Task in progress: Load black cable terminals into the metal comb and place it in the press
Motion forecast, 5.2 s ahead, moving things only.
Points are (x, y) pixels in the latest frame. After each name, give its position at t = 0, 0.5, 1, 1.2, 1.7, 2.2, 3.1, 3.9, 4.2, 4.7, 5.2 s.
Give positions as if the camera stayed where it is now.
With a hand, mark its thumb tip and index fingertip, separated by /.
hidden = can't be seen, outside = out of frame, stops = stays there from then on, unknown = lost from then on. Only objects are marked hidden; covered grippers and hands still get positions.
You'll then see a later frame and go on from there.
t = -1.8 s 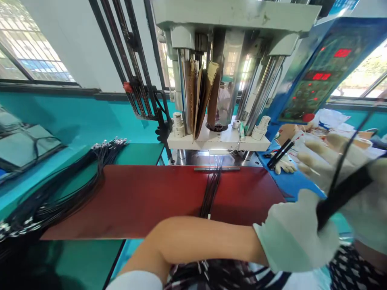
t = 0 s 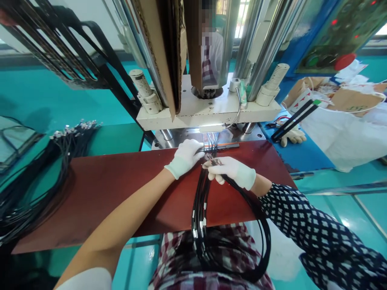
looped bundle of black cables with white labels: (200, 226) (198, 232) (194, 233) (195, 238) (195, 231) (194, 229) stops
metal comb bar: (212, 148) (191, 156) (177, 171) (192, 170) stops
left hand: (201, 152)/(202, 147) (187, 160)/(186, 155) (176, 160)/(182, 175) (196, 157)/(198, 173) (193, 158)/(196, 172) (190, 159)/(192, 171) stops
right hand: (207, 171)/(207, 171) (203, 186)/(203, 188) (198, 187)/(200, 198) (194, 190)/(196, 196) (192, 193)/(197, 201) (190, 193)/(193, 199) (189, 190)/(196, 193) (190, 186)/(199, 195) (190, 188)/(201, 192) (191, 184)/(195, 181) (192, 180)/(201, 188)

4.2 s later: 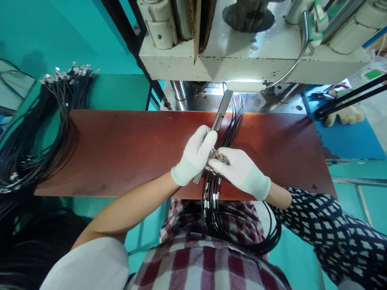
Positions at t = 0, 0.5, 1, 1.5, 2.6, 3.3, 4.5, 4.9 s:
metal comb bar: (213, 135) (211, 137) (212, 139) (214, 138) (220, 145) (221, 150) stops
left hand: (217, 130)/(212, 145) (215, 128)/(216, 143) (214, 128)/(214, 145) (219, 131)/(212, 147) (226, 137)/(218, 152) (226, 142)/(225, 155) (227, 143)/(217, 156) (226, 143)/(216, 157)
right hand: (209, 160)/(222, 167) (213, 157)/(216, 154) (214, 152)/(223, 163) (224, 153)/(223, 151) (262, 133)/(247, 144) (230, 152)/(236, 163) (247, 137)/(236, 144) (267, 153)/(270, 152)

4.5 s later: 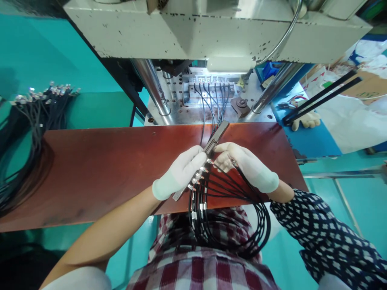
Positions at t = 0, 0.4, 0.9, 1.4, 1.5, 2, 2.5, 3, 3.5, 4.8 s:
right hand: (223, 147)/(216, 154) (244, 159)/(248, 158) (264, 150)/(261, 152) (215, 152)/(218, 164) (215, 152)/(218, 164) (232, 136)/(226, 141) (263, 148)/(251, 148) (223, 152)/(225, 161) (221, 155)/(224, 164) (279, 145)/(262, 146)

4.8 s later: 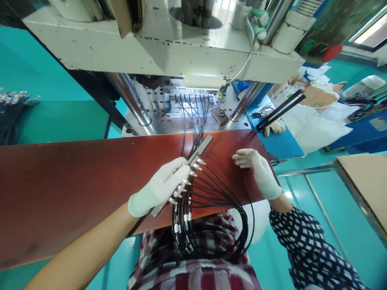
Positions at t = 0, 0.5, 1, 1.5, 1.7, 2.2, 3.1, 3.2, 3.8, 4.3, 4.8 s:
looped bundle of black cables with white labels: (182, 223) (182, 225) (181, 224) (181, 224) (180, 224) (179, 224) (176, 224) stops
right hand: (252, 150)/(239, 151) (215, 163)/(218, 171) (207, 160)/(212, 168) (212, 161)/(212, 167) (212, 160)/(212, 166) (207, 163)/(211, 170) (199, 173)/(202, 171) (197, 175)/(201, 172) (192, 180)/(194, 179) (191, 180)/(195, 184) (186, 185)/(191, 191)

